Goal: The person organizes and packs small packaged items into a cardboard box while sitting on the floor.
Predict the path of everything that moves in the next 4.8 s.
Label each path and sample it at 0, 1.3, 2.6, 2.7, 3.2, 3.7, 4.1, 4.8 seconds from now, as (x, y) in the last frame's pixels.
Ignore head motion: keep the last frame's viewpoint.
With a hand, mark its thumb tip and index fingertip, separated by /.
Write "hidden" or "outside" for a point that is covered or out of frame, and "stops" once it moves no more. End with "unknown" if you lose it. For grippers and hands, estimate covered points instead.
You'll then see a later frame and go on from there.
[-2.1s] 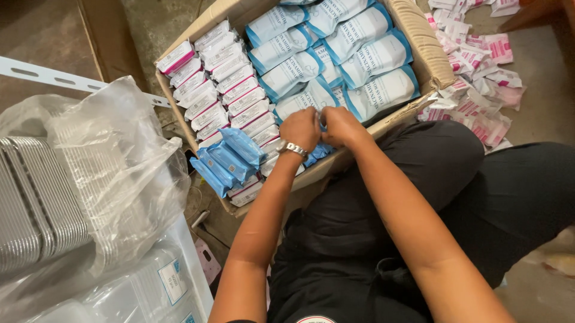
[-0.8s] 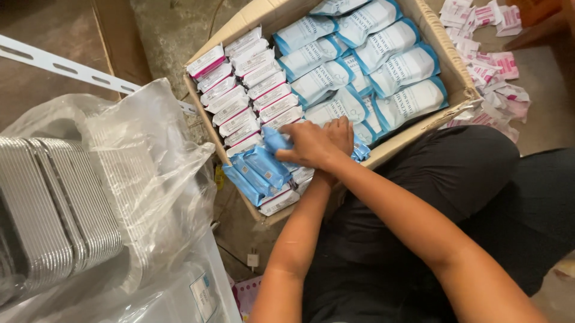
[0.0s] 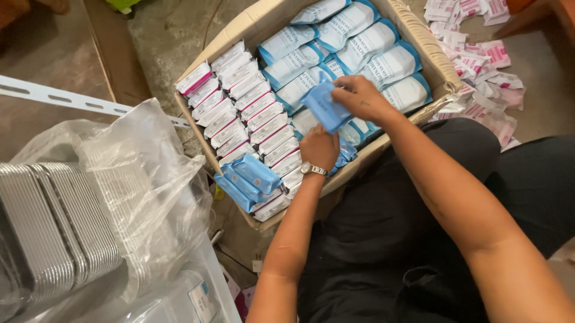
small blue wipes packet: (326, 107) (342, 127) hidden hidden hidden hidden hidden hidden
small blue wipes packet: (258, 173) (258, 173) (262, 176) (260, 177) (259, 176) (283, 144) (330, 92) (351, 110)
left hand: (336, 132)/(330, 131) (332, 114)/(333, 113) (347, 127)/(346, 124) (347, 127)/(345, 124) (347, 127)/(346, 123) (346, 128)/(344, 120) (346, 128)/(343, 126) (342, 124)/(328, 107)
right hand: (334, 93)/(329, 93) (343, 141)/(351, 126) (255, 184)/(253, 151) (251, 190)/(247, 149) (255, 180)/(265, 164) (284, 140)/(295, 136) (336, 90)/(339, 88) (349, 119)/(362, 110)

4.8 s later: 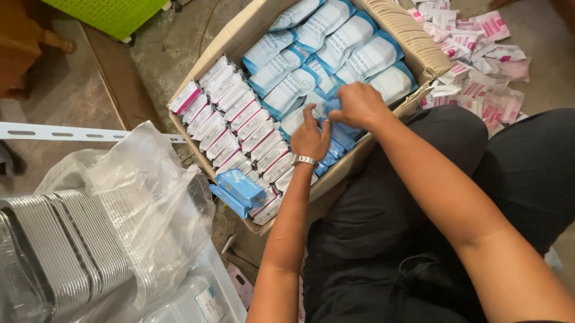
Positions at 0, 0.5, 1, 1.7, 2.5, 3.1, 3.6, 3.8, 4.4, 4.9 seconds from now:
small blue wipes packet: (333, 106) (334, 123) (337, 127) (343, 122) (340, 123) (343, 123) hidden hidden hidden hidden
small blue wipes packet: (241, 188) (241, 188) (241, 188) (241, 188) (235, 177) (252, 155) (300, 91) (322, 80) (338, 103) (340, 113)
left hand: (327, 120)/(313, 105) (323, 110)/(324, 112) (335, 113)/(331, 114) (335, 115)/(331, 112) (331, 116)/(329, 113) (335, 116)/(332, 113) (333, 117)/(324, 114) (333, 117)/(325, 114) (332, 117)/(321, 100) (339, 105)/(335, 104)
right hand: (332, 115)/(345, 104) (338, 131)/(346, 118) (344, 128)/(337, 118) (237, 171)/(234, 149) (237, 185)/(232, 161) (257, 151)/(254, 132) (308, 85)/(305, 79) (328, 75)/(328, 68) (334, 119)/(347, 98) (349, 122)/(348, 111)

